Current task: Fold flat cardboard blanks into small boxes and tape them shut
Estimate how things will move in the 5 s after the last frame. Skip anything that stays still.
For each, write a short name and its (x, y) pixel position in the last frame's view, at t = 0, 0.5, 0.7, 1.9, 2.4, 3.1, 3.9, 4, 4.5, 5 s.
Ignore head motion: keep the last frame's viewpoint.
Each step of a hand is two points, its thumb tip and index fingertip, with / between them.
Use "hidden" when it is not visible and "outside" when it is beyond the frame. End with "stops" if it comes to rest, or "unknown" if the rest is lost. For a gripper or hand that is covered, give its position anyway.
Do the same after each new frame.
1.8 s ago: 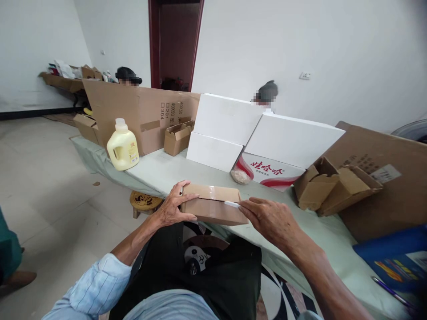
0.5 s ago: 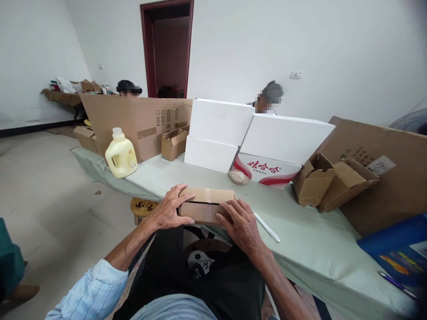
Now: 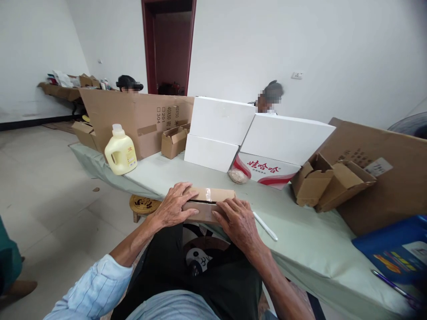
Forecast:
strip of clear tape: (208, 196) (208, 196) (208, 196) (208, 196) (208, 196) hidden hidden hidden (208, 209) (210, 199)
left hand: (195, 210)/(200, 194) (196, 205)/(200, 195) (196, 204)/(201, 194) (202, 203)/(210, 201) (207, 202)/(209, 204) (209, 202)/(209, 208) (212, 222)/(210, 230) (212, 225)/(209, 234) (206, 208)/(201, 212) (214, 193)/(207, 193)
right hand: (215, 210)/(216, 209) (214, 209)/(215, 208) (215, 208)/(214, 207) (220, 204)/(219, 200) (221, 202)/(218, 199) (222, 201)/(221, 205) (220, 202)/(220, 206) (220, 203)/(220, 207) (219, 209)/(219, 214) (219, 209)/(219, 214)

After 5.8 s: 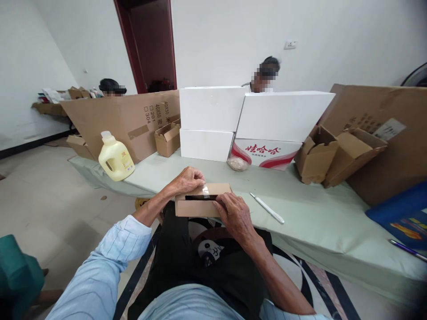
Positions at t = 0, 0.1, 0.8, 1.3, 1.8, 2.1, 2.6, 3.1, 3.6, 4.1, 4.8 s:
strip of clear tape: (206, 190) (205, 190) (203, 189) hidden hidden hidden hidden (199, 180) (197, 179) (196, 165) (210, 176)
left hand: (203, 183)/(202, 186) (203, 183)/(203, 186) (204, 187)/(204, 184) (203, 190)/(205, 193) (206, 192)/(206, 195) (205, 191)/(208, 198) (205, 190)/(204, 195) (201, 176)/(198, 178) (200, 172)/(195, 175) (198, 161)/(195, 165) (206, 170)/(205, 175)
right hand: (216, 201)/(217, 206) (216, 201)/(217, 206) (215, 200)/(217, 205) (216, 200)/(216, 195) (215, 201)/(214, 189) (214, 202)/(212, 190) (214, 204)/(212, 193) (214, 206)/(212, 195) (214, 207)/(211, 196) (214, 197)/(212, 186) (216, 185)/(212, 181)

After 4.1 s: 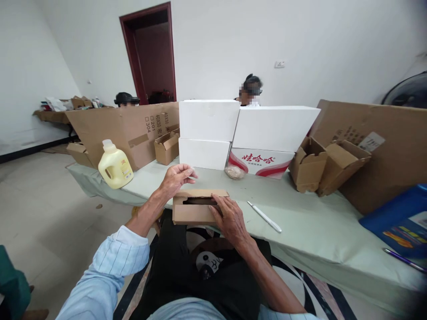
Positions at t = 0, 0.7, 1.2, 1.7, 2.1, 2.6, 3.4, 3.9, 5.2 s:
strip of clear tape: (193, 173) (207, 184) (208, 186) (211, 186) (210, 187) (213, 189) (215, 192) stops
left hand: (195, 170)/(193, 173) (203, 179)/(202, 183) (205, 179)/(204, 185) (206, 182)/(208, 188) (209, 186)/(208, 192) (210, 187)/(209, 193) (212, 187)/(211, 192) (213, 188)/(211, 193) (211, 195)/(213, 194)
right hand: (211, 205)/(209, 195) (213, 193)/(209, 189) (213, 196)/(212, 195) (219, 194)/(219, 188) (214, 191)/(211, 191) (217, 193)/(217, 199) (222, 195)/(221, 203) (223, 195)/(220, 200) (218, 192)/(217, 199)

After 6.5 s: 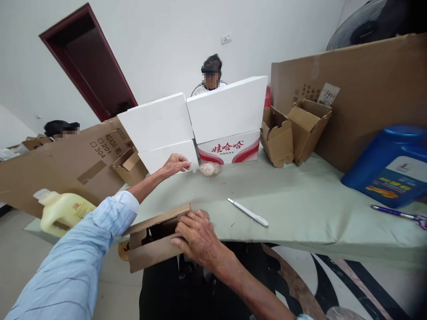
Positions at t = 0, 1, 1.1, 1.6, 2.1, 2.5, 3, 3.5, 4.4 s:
small taped cardboard box: (159, 238) (173, 234) (172, 234) (162, 231) (146, 242) (144, 248) (145, 247) (146, 230) hidden
left hand: (192, 163)/(188, 167) (208, 182)/(213, 171) (206, 180)/(213, 171) (169, 177)/(173, 178) (140, 230)/(151, 216) (129, 266)/(142, 236) (132, 258)/(127, 233) (138, 223)/(124, 200) (153, 199)/(129, 182)
right hand: (171, 240)/(180, 238) (167, 248)/(176, 239) (171, 245)/(179, 238) (176, 230)/(182, 234) (176, 250)/(177, 250) (178, 251)/(175, 235) (182, 234)/(186, 218) (185, 198)/(193, 189) unknown

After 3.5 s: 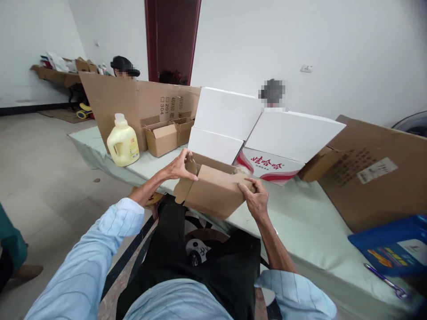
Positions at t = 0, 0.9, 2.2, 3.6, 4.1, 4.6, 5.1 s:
small taped cardboard box: (212, 188) hidden (323, 179) (315, 182) stops
left hand: (197, 180)/(191, 158) (206, 170)/(191, 147) (197, 195)/(194, 194) (165, 146)/(154, 133) (163, 141)/(159, 138) unknown

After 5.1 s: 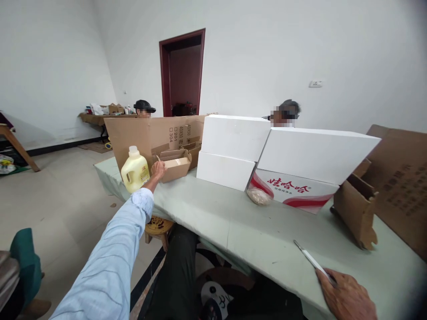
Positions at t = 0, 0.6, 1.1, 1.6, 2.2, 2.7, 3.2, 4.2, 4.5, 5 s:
small open cardboard box: (174, 165) (201, 197) (216, 218) (214, 219) (218, 224) (220, 226) (221, 232) (222, 244) (223, 242) (227, 251)
left hand: (169, 166)/(165, 164) (181, 198)/(179, 195) (192, 212)/(189, 209) (194, 219)/(191, 216) (194, 231)/(196, 232) (195, 231)/(196, 235) (211, 232)/(212, 214) (194, 261)/(210, 235) (208, 256)/(214, 233) (221, 254)/(227, 232)
right hand: (319, 267)/(317, 272) (312, 258)/(318, 254) (249, 224)/(246, 213) (234, 222)/(233, 209) (231, 234)/(230, 229) (227, 232)/(225, 235) (228, 238)/(225, 241) (230, 255)/(226, 253) (236, 249)/(233, 237) (240, 254)/(236, 240)

